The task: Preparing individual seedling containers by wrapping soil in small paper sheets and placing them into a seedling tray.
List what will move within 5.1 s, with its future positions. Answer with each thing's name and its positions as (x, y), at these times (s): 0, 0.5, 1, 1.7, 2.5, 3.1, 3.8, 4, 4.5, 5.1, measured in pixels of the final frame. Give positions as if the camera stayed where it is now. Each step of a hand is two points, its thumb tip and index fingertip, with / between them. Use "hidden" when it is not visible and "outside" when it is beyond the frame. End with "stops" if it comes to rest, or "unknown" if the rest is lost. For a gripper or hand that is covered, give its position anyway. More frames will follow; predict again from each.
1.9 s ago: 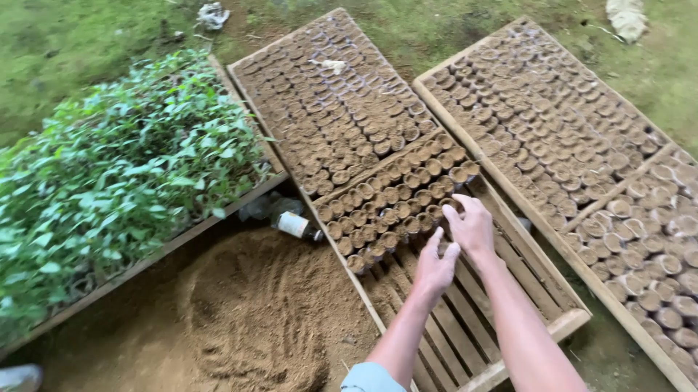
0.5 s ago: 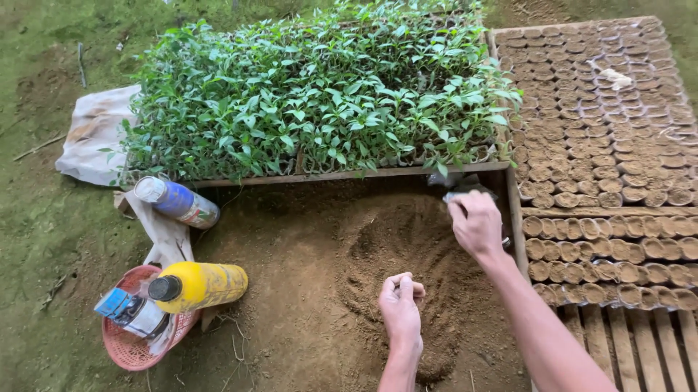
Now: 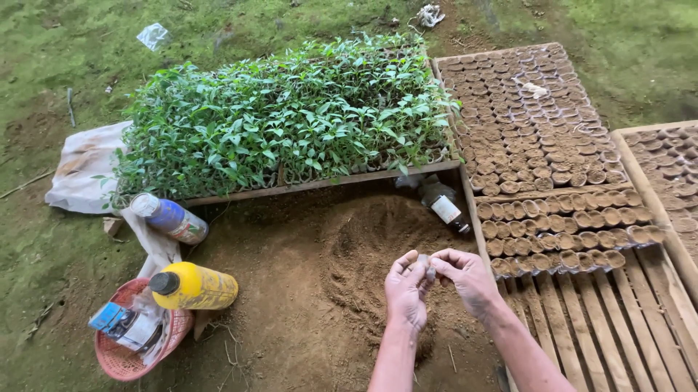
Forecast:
small translucent seedling sleeve: (426, 267) (419, 272) (423, 274) (410, 273) (388, 267) (358, 261) (382, 268) stops
left hand: (422, 260)/(414, 252) (414, 269)/(400, 254) (404, 276)/(409, 266) (407, 274)/(393, 257) (387, 271)/(388, 269) (355, 263)/(358, 266) (380, 270)/(383, 273) stops
right hand: (434, 263)/(428, 260) (428, 278)/(422, 275) (437, 269)/(431, 278) (420, 272)/(424, 270) (395, 268)/(393, 267) (364, 236)/(363, 215) (388, 270)/(385, 262) (393, 268)/(387, 259) (396, 271)/(382, 263) (393, 281)/(387, 273)

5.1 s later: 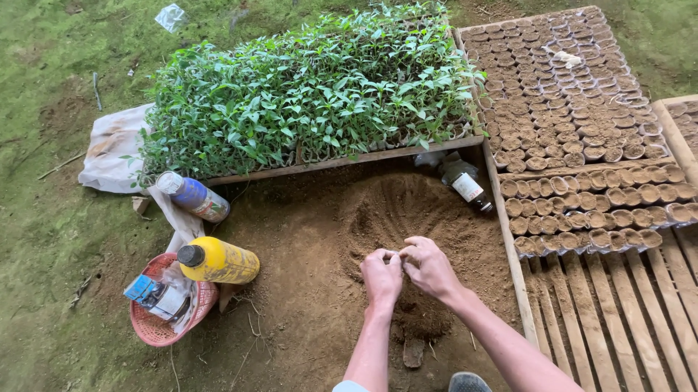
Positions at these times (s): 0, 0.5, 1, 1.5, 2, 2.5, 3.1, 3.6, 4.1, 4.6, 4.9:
small translucent seedling sleeve: (397, 258) (403, 271) (385, 270) (386, 282) (396, 281) (393, 280) stops
left hand: (396, 259)/(401, 259) (392, 263)/(398, 267) (372, 261)/(379, 254) (371, 277)/(378, 265) (378, 274)/(383, 264) (378, 274)/(382, 266) (379, 275)/(382, 266) (376, 281)/(381, 269) (371, 277)/(377, 270) stops
right hand: (407, 266)/(401, 258) (406, 270)/(409, 271) (392, 283)/(394, 263) (425, 308)/(415, 308) (389, 285)/(400, 279) (397, 281)/(393, 275) (398, 287)/(386, 281) (415, 313)/(421, 302) (416, 311)/(412, 307) (389, 279)/(384, 272) (386, 283)/(378, 277)

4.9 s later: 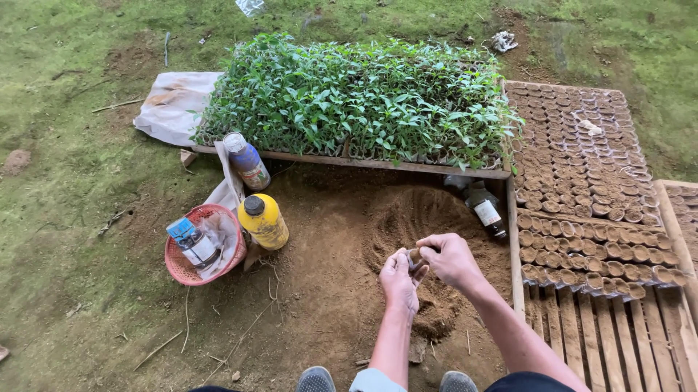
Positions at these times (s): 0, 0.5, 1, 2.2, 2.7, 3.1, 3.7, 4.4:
small translucent seedling sleeve: (414, 258) (406, 260) (405, 260) (405, 262) (400, 258) (400, 256) (401, 259) (427, 260)
left hand: (397, 253)/(402, 248) (392, 255)/(399, 249) (388, 253)/(395, 249) (394, 250)/(397, 248) (386, 251)/(391, 246) (383, 248)/(390, 243) (387, 250)/(392, 244) (411, 253)/(418, 245)
right hand: (420, 253)/(413, 247) (422, 291)/(420, 292) (424, 286)/(420, 280) (414, 264)/(407, 256) (427, 305)/(419, 285) (419, 279)/(415, 273) (409, 257)/(404, 246) (435, 256)/(441, 243)

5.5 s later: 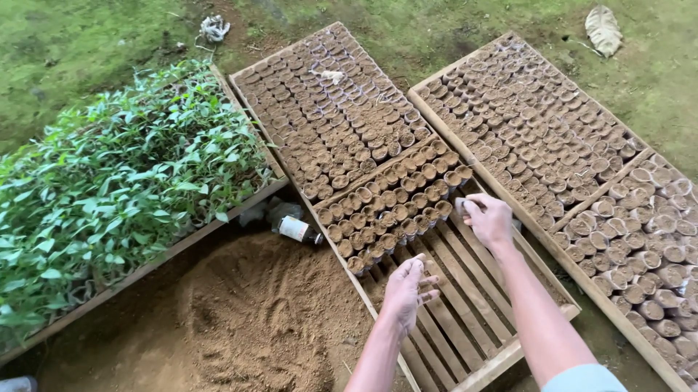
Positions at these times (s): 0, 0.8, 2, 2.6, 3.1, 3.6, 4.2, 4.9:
small translucent seedling sleeve: hidden hidden (281, 252) (291, 307) (304, 316) (296, 322) (294, 326) (231, 345)
left hand: (419, 262)/(427, 256) (384, 272)/(388, 265) (258, 315)/(264, 305) (291, 317)/(291, 318) (301, 331)/(299, 324) (295, 331)/(299, 329) (291, 334)/(297, 336) (231, 353)/(237, 356)
right hand: (467, 204)/(462, 199) (457, 212)/(458, 203) (284, 254)/(278, 254) (300, 299)/(300, 282) (316, 306)/(312, 291) (311, 313)/(308, 312) (303, 324)/(303, 324) (239, 311)/(226, 287)

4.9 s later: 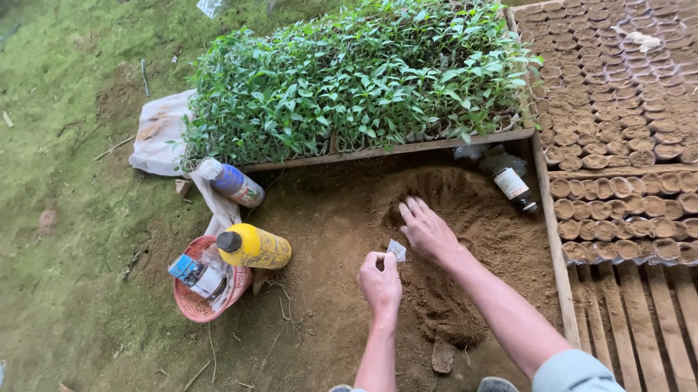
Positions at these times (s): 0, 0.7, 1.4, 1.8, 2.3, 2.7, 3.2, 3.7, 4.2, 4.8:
small translucent seedling sleeve: (397, 252) (424, 263) (439, 278) (447, 267) (453, 267) (446, 265) (439, 275) (438, 269) (433, 276) (434, 279)
left hand: (395, 258)/(397, 263) (421, 270)/(422, 276) (428, 272)/(440, 268) (428, 260)/(432, 262) (435, 256)/(440, 259) (429, 258)/(434, 261) (427, 261)/(432, 263) (420, 260)/(426, 264) (422, 262)/(426, 267) (425, 264)/(426, 274)
right hand: (405, 229)/(403, 204) (429, 273)/(432, 268) (447, 279)/(446, 279) (466, 269)/(464, 263) (471, 262)/(464, 253) (459, 268)/(452, 257) (449, 295)/(444, 293) (448, 280)/(432, 272) (441, 294)/(431, 278) (441, 298)/(443, 292)

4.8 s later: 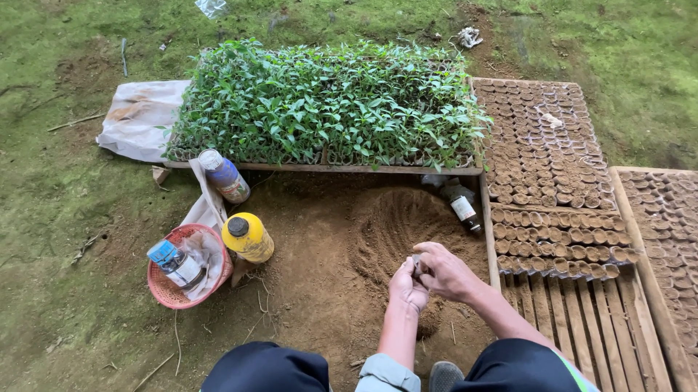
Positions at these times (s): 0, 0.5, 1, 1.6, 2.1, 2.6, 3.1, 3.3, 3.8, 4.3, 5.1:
small translucent seedling sleeve: (417, 266) (411, 262) (411, 257) (396, 243) (384, 242) (389, 249) (395, 249) (395, 244) (404, 246) (407, 252) (409, 259)
left hand: (407, 255)/(408, 262) (403, 255)/(407, 256) (399, 247)/(399, 246) (387, 239)/(388, 235) (372, 236)/(377, 229) (376, 239)/(382, 232) (384, 245)/(392, 239) (381, 240)/(393, 236) (390, 240)/(402, 237) (394, 245)/(403, 242) (397, 249)/(405, 246)
right hand: (424, 279)/(427, 274) (420, 273)/(420, 268) (422, 253)/(426, 251) (398, 230)/(397, 229) (390, 243)/(385, 230) (424, 257)/(420, 250) (439, 219)/(435, 216) (424, 243)/(421, 236) (418, 241)/(414, 235) (419, 248)/(414, 240) (414, 261)/(414, 263)

